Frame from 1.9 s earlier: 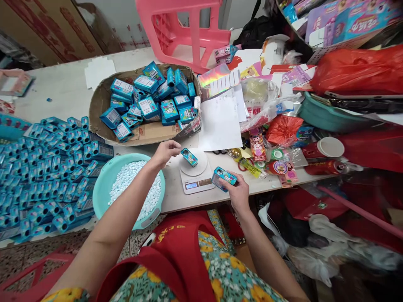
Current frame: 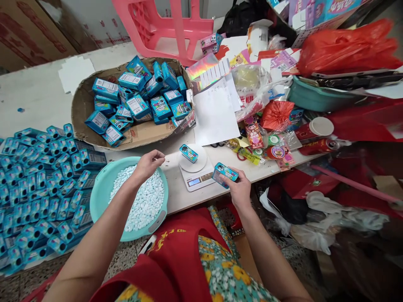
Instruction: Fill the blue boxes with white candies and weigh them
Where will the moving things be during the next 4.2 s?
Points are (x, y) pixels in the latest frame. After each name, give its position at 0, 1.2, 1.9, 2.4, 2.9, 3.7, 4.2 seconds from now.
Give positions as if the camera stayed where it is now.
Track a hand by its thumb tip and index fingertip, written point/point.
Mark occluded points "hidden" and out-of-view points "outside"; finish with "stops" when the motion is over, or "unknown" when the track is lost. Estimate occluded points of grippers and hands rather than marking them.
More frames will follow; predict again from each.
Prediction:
blue candy box: (188, 153) (80, 164) hidden hidden hidden hidden hidden
blue candy box: (225, 174) (187, 161) (191, 162) (156, 178) (138, 189) (197, 156) (196, 155)
blue candy box: (113, 135) (113, 135) (113, 135) (113, 135) (113, 135) (120, 128) (110, 130)
left hand: (165, 160)/(164, 160) (87, 167)/(73, 167) (149, 183)/(148, 181) (102, 186)/(109, 191) (74, 183)/(87, 188) (113, 137)/(116, 135) (100, 131)/(98, 129)
right hand: (222, 175)/(228, 168) (203, 164)/(211, 155) (195, 167)/(202, 158) (145, 189)/(147, 177) (124, 199)/(122, 187) (185, 157)/(193, 149) (183, 170)/(188, 157)

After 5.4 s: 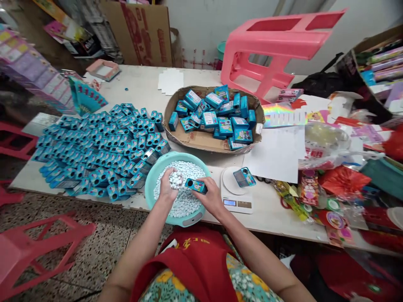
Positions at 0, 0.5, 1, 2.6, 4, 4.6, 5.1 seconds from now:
blue candy box: (196, 185) (185, 189) (186, 188) (201, 181) (188, 183) (187, 181) (192, 185)
left hand: (174, 169)/(175, 173) (168, 167)/(171, 174) (172, 165)/(175, 174) (194, 182)/(192, 181) (175, 161)/(176, 168) (175, 160)/(176, 170) (164, 158)/(165, 166)
right hand: (194, 191)/(196, 183) (181, 195)/(183, 185) (184, 192)/(185, 183) (197, 187)/(202, 177) (185, 188)/(186, 179) (183, 186)/(185, 177) (189, 192)/(193, 181)

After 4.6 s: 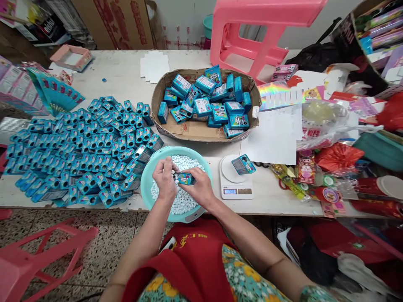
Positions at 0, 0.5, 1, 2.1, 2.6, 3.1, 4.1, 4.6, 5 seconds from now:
blue candy box: (243, 164) (243, 164) (243, 164) (243, 164) (243, 164) (207, 159) hidden hidden hidden
blue candy box: (184, 179) (191, 182) (249, 205) (286, 207) (280, 206) (256, 182) (241, 170) (226, 172) (192, 183)
left hand: (168, 159)/(171, 169) (156, 156)/(159, 165) (219, 173)/(218, 172) (232, 159)/(227, 159) (236, 163)/(242, 155) (213, 166)/(206, 153) (174, 179)/(171, 174) (173, 167)/(175, 172) (171, 160)/(177, 174)
right hand: (181, 185)/(182, 176) (188, 190)/(192, 178) (247, 210)/(251, 200) (285, 209)/(287, 202) (278, 207)/(282, 201) (256, 184)/(262, 178) (265, 178)/(260, 173) (225, 178)/(229, 169) (190, 190)/(191, 179)

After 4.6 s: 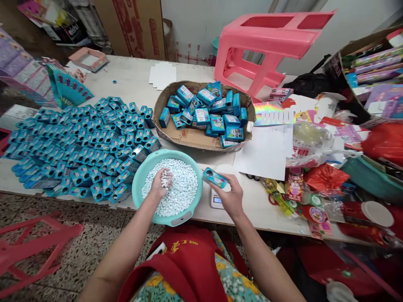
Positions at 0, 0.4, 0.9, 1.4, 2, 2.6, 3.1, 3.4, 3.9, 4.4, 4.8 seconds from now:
blue candy box: (215, 179) (182, 185) (212, 185) (235, 177) stops
blue candy box: (201, 117) (201, 117) (201, 117) (202, 115) (196, 175) (196, 189) (179, 187) (180, 185) (178, 184) (179, 182) (189, 181)
left hand: (167, 168)/(168, 173) (164, 160)/(167, 173) (171, 164)/(167, 161) (209, 110)/(204, 112) (184, 172)/(184, 166) (177, 172)/(174, 176) (157, 168)/(158, 171) (158, 166)/(157, 165) (162, 164)/(163, 166) (166, 161)/(166, 165) (178, 165)/(176, 162)
right hand: (213, 183)/(218, 175) (179, 191)/(181, 180) (214, 188)/(217, 180) (244, 184)/(257, 176) (197, 175)/(201, 167) (193, 191)/(198, 184) (172, 193)/(173, 183) (169, 192)/(171, 182) (169, 189)/(171, 180) (170, 186)/(172, 176) (181, 185)/(186, 174)

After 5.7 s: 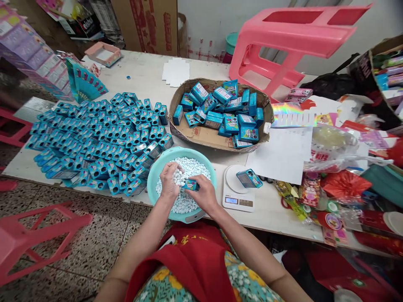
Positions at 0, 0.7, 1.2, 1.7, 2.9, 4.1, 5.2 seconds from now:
blue candy box: (249, 178) (249, 178) (249, 178) (249, 178) (237, 160) (205, 179) (47, 201)
blue candy box: (190, 185) (191, 182) (189, 180) (186, 181) (254, 185) (247, 176) (247, 176)
left hand: (177, 165)/(178, 167) (181, 160)/(181, 167) (182, 159)/(182, 163) (182, 157)/(179, 160) (242, 166)/(242, 158) (194, 168)/(197, 167) (46, 200)/(33, 205)
right hand: (188, 189)/(187, 179) (187, 188)/(189, 178) (187, 184)/(189, 174) (187, 187)/(191, 175) (261, 187)/(266, 182) (202, 185)/(206, 177) unknown

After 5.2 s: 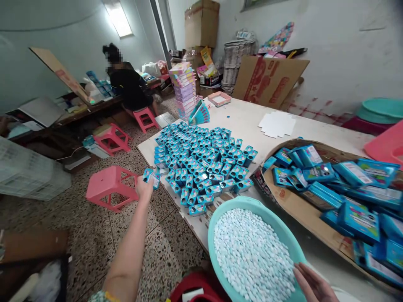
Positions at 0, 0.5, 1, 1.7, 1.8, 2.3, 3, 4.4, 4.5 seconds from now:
blue candy box: outside outside outside outside outside (283, 267) (276, 257) outside outside
blue candy box: outside outside outside outside outside outside outside (398, 247) outside

